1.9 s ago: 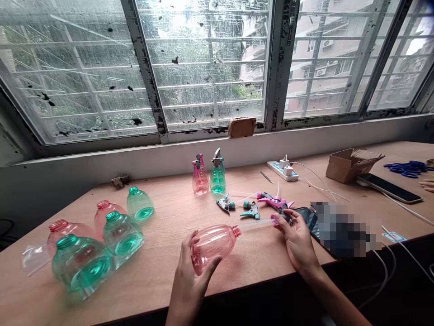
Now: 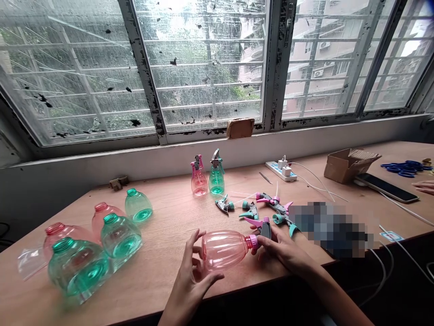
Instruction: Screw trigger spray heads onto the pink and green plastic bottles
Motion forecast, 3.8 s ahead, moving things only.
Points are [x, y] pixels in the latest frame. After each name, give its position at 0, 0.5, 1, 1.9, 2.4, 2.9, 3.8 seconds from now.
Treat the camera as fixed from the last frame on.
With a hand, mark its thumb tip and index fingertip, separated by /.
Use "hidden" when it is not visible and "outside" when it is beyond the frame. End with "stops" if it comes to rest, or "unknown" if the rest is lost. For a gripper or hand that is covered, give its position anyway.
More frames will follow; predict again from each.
left hand: [220, 268]/[200, 231] [215, 259]/[209, 236] [213, 258]/[205, 232] [212, 260]/[210, 238] [211, 250]/[212, 254] [210, 253]/[203, 234] [213, 259]/[210, 259]

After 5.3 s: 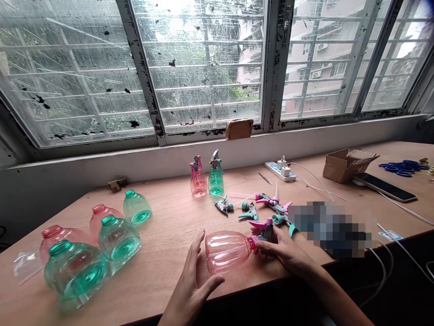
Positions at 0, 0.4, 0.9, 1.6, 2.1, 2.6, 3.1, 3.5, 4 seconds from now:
left hand: [219, 271]/[205, 234] [218, 272]/[207, 236] [216, 267]/[208, 236] [213, 261]/[207, 236] [213, 264]/[206, 235] [216, 271]/[207, 237] [216, 272]/[207, 238] [213, 266]/[206, 237] [220, 281]/[210, 244]
right hand: [256, 242]/[251, 226] [255, 242]/[250, 226] [256, 243]/[250, 228] [256, 242]/[250, 229] [257, 243]/[251, 230] [257, 242]/[252, 231] [256, 246]/[250, 229] [255, 250]/[250, 232] [256, 250]/[250, 237]

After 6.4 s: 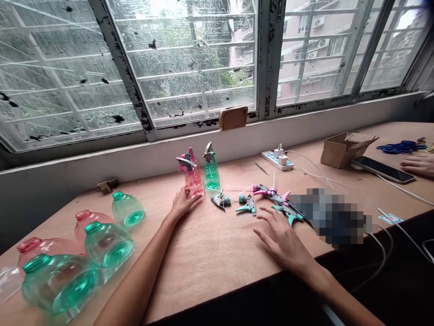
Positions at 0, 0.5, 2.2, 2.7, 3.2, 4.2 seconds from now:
pink plastic bottle: [194, 192] [194, 183] [194, 187] stops
green plastic bottle: [60, 284] [60, 284] [68, 295] [182, 274] [201, 243] [177, 236]
teal and grey trigger spray head: [290, 214] [290, 214] [268, 212] [258, 219] [266, 229] [262, 234]
right hand: [258, 228]/[256, 219] [270, 210]/[279, 199] [262, 229]/[259, 209] [251, 234]/[246, 215] [259, 227]/[254, 218] [256, 241]/[247, 230]

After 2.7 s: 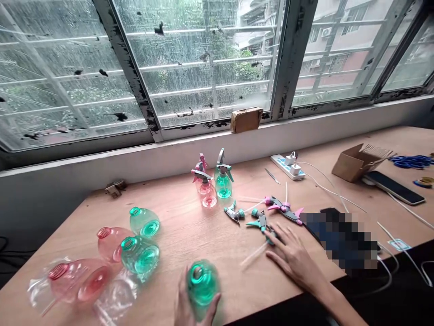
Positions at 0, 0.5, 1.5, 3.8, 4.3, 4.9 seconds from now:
green plastic bottle: [202, 283] [220, 254] [195, 244] hidden [208, 223] [209, 227]
teal and grey trigger spray head: [275, 235] [285, 249] [281, 253] hidden hidden [239, 226]
left hand: [211, 289]/[186, 268] [233, 279]/[212, 252] [190, 263]/[186, 252] unknown
right hand: [269, 250]/[264, 231] [280, 248]/[274, 237] [279, 263]/[269, 251] unknown

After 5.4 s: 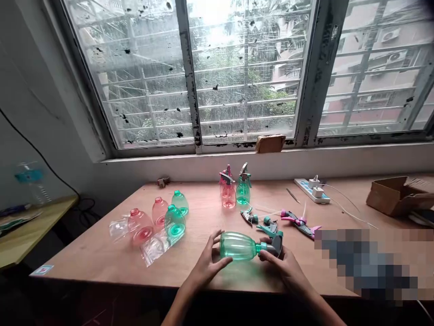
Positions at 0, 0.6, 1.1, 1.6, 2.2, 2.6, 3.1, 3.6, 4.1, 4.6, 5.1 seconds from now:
left hand: [231, 258]/[223, 232] [228, 241]/[227, 231] [230, 250]/[223, 230] [233, 256]/[226, 231] [225, 243]/[224, 231] [227, 249]/[224, 231] [231, 260]/[226, 233] [235, 271]/[227, 233] [235, 269]/[228, 233] [231, 261]/[226, 232] [227, 254]/[227, 234]
right hand: [260, 252]/[260, 243] [267, 251]/[265, 241] [269, 252]/[264, 244] [268, 252]/[263, 245] [269, 249]/[263, 244] [270, 250]/[264, 244] [271, 248]/[265, 243] stops

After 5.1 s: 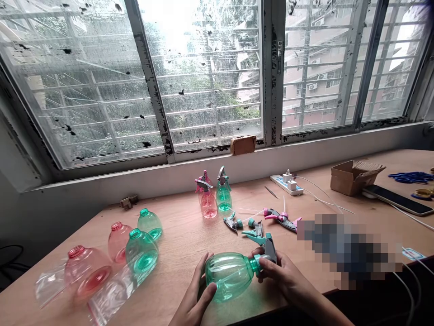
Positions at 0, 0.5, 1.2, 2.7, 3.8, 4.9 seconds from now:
left hand: [211, 282]/[209, 254] [216, 291]/[211, 254] [219, 302]/[212, 256] [220, 297]/[213, 254] [219, 296]/[209, 254] [211, 284]/[210, 254]

